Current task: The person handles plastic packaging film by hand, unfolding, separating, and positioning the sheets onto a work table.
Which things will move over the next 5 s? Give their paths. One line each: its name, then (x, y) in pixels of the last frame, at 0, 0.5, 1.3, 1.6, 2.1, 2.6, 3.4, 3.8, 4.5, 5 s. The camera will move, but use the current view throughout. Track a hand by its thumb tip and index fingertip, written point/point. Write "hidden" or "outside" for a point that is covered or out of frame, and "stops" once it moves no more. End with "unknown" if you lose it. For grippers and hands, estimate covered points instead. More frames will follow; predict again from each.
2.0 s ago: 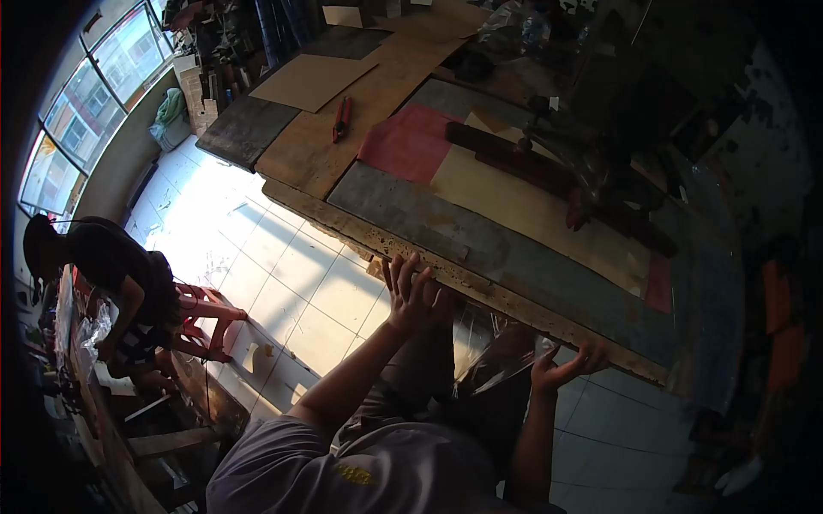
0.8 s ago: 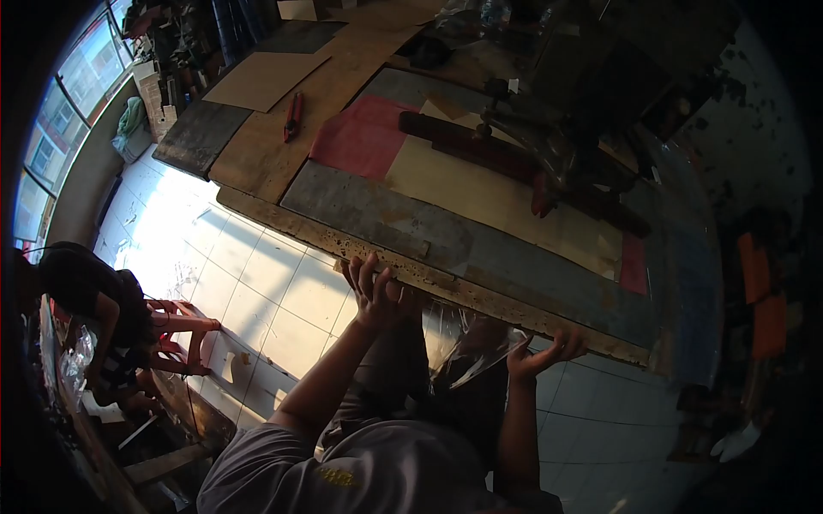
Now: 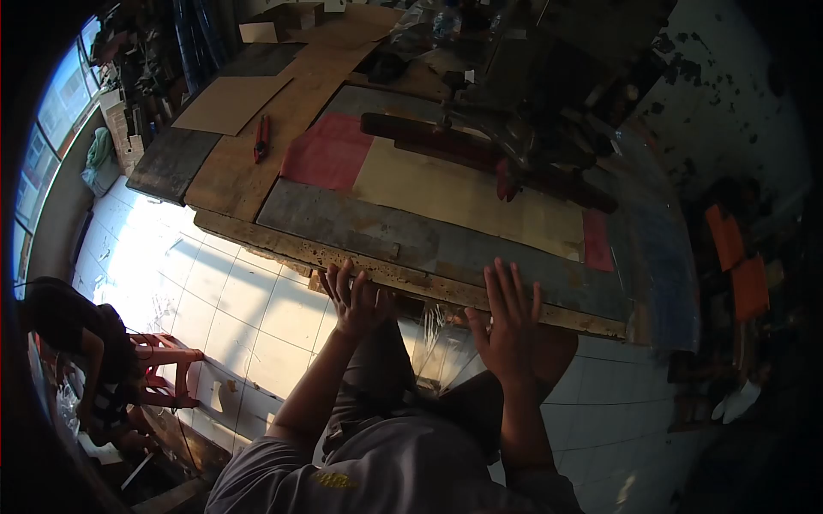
clear plastic film sheet: (445, 344) (445, 344) (445, 344) (445, 344) (454, 353) (517, 367) (531, 398) (505, 382) (476, 340) (467, 335)
left hand: (382, 289)/(361, 271) (385, 291)/(360, 269) (485, 283)/(483, 242) (490, 282)/(485, 239) (486, 282)/(488, 245) (453, 294)/(464, 260) (538, 387)/(562, 343) (526, 357)/(512, 340) (482, 299)/(453, 297) (442, 301)/(425, 290)
right hand: (471, 310)/(492, 269) (472, 317)/(486, 280) (458, 377)/(463, 350) (456, 373)/(496, 343) (462, 367)/(474, 362) (578, 389)/(585, 390) (537, 375)/(572, 345) (521, 376)/(555, 351) (509, 368)/(523, 365) (516, 371)/(523, 374)

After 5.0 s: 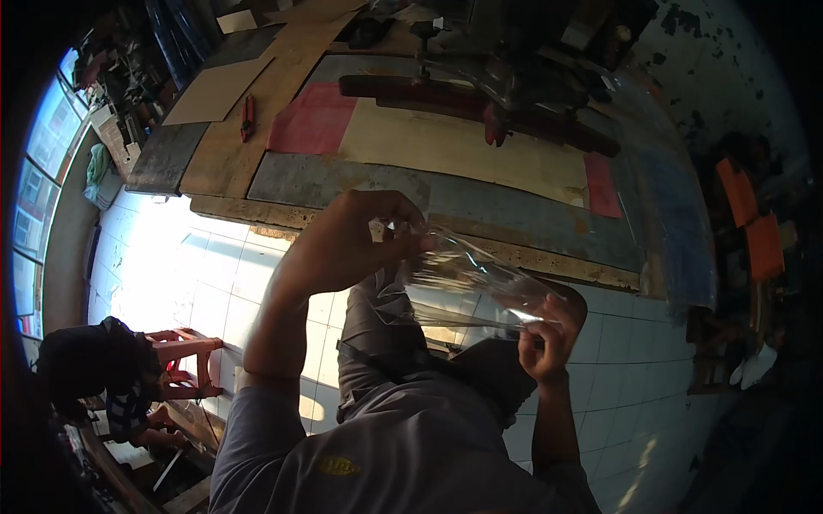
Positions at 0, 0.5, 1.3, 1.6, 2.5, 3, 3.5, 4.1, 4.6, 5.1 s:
clear plastic film sheet: (465, 285) (476, 324) (487, 330) (490, 341) (527, 370) (527, 348) (528, 349) (538, 336) (534, 327) (531, 317)
left hand: (430, 245)/(412, 236) (434, 289)/(442, 306) (467, 282)/(480, 292) (474, 306)/(475, 314) (527, 353)/(535, 347) (522, 345)/(540, 333) (526, 342)/(545, 328) (519, 323)/(541, 291) (486, 311)/(490, 283) (456, 303)/(450, 287)
right hand: (526, 325)/(534, 328) (568, 358)/(571, 360) (553, 358)/(565, 352) (520, 356)/(528, 358) (517, 374)/(548, 326) (533, 347)/(550, 320) (539, 338)/(551, 314) (567, 313)/(570, 302) (593, 302)/(595, 292) (602, 308)/(603, 304)

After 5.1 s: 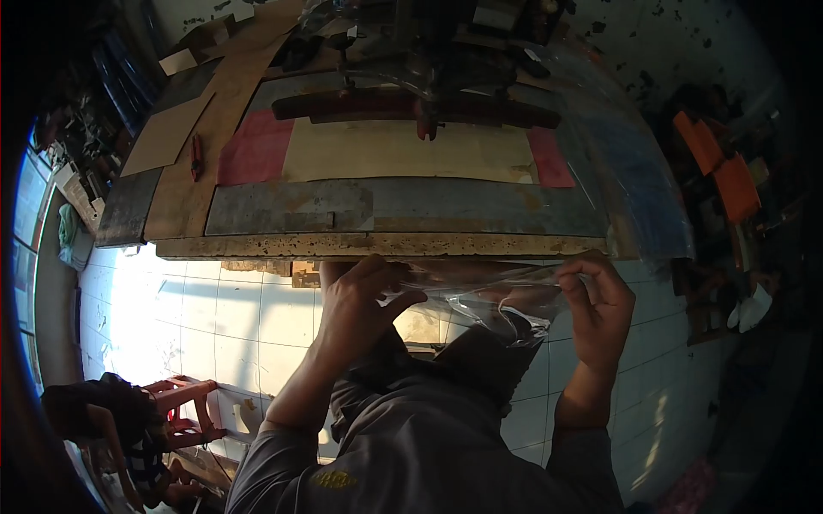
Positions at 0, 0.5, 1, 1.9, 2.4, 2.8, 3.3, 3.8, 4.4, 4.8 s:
clear plastic film sheet: (482, 298) (472, 296) (453, 250) (464, 245) (462, 254) (455, 256) (464, 256) (470, 259) (467, 255) (457, 253)
left hand: (414, 299)/(404, 284) (390, 264)/(382, 242) (373, 211)/(371, 184) (393, 229)/(364, 205) (372, 235)/(361, 241) (360, 233)/(344, 225) (364, 220)/(355, 214) (366, 221)/(356, 220) (367, 215)/(364, 198) (343, 206)/(342, 186)
right hand: (562, 275)/(563, 271) (600, 242)/(592, 239) (548, 191)/(541, 193) (564, 199)/(556, 198) (580, 205)/(574, 199) (590, 197)/(584, 186) (590, 198)/(585, 187) (594, 197)/(589, 186) (590, 200)/(585, 190) (591, 205)/(588, 193)

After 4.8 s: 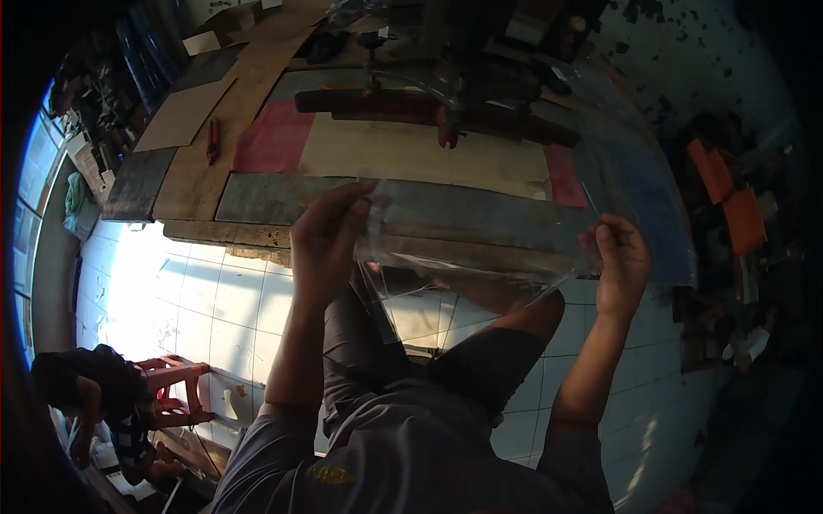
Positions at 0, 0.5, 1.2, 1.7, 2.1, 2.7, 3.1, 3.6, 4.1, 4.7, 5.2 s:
clear plastic film sheet: (469, 263) (456, 268) (458, 270) (460, 269) (458, 272) (454, 260) (450, 248) (437, 244) (440, 230) (451, 222) (449, 214)
left hand: (361, 206)/(361, 186) (347, 201)/(353, 174) (331, 200)/(337, 171) (328, 202)/(331, 172) (327, 208)/(331, 177) (342, 201)/(349, 173) (352, 190)/(362, 162) (365, 151)/(377, 136) (363, 165)/(376, 150) (363, 162)/(381, 138) (364, 159)/(383, 133)
right hand: (603, 228)/(601, 216) (572, 243)/(565, 228) (572, 247)/(573, 232) (584, 236)/(580, 220) (586, 227)/(581, 224) (579, 211)/(578, 218) (563, 186)/(558, 188) (519, 162)/(520, 154) (526, 173)/(517, 160) (525, 171)/(520, 156) (525, 169)/(520, 154)

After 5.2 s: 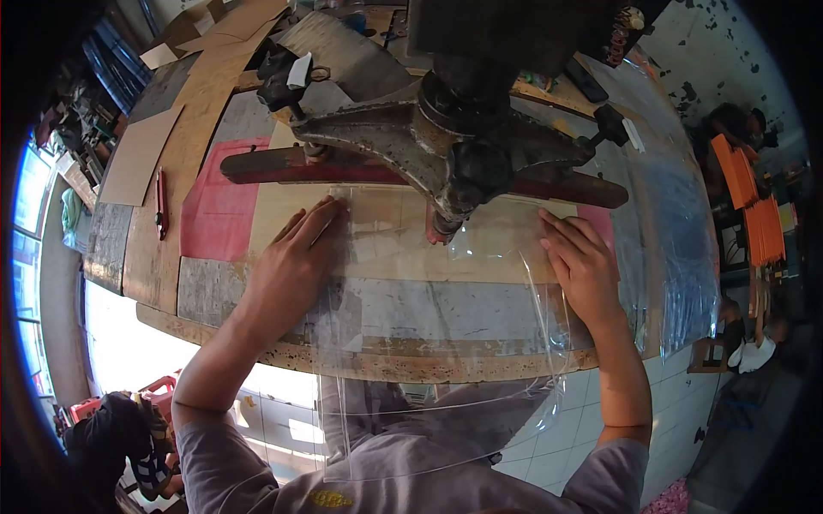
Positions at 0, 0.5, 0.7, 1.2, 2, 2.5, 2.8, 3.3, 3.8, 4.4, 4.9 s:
clear plastic film sheet: (440, 334) (440, 332) (442, 328) (442, 329) (444, 322) (446, 319) (446, 317) (440, 316) (440, 315) (438, 322) (438, 322)
left hand: (324, 253)/(345, 213) (323, 253)/(339, 218) (320, 258)/(334, 222) (318, 259)/(332, 215) (327, 257)/(334, 213) (324, 260)/(331, 220) (323, 256)/(333, 219) (321, 255)/(335, 214) (327, 261)/(352, 229) (262, 359)/(250, 329) (294, 353)/(256, 344)
right hand: (549, 245)/(545, 225) (548, 244)/(544, 225) (548, 245)/(542, 224) (548, 242)/(542, 225) (549, 242)/(545, 225) (548, 245)/(544, 223) (547, 244)/(545, 224) (547, 244)/(545, 224) (557, 249)/(551, 230) (595, 317)/(594, 298) (603, 309)/(607, 294)

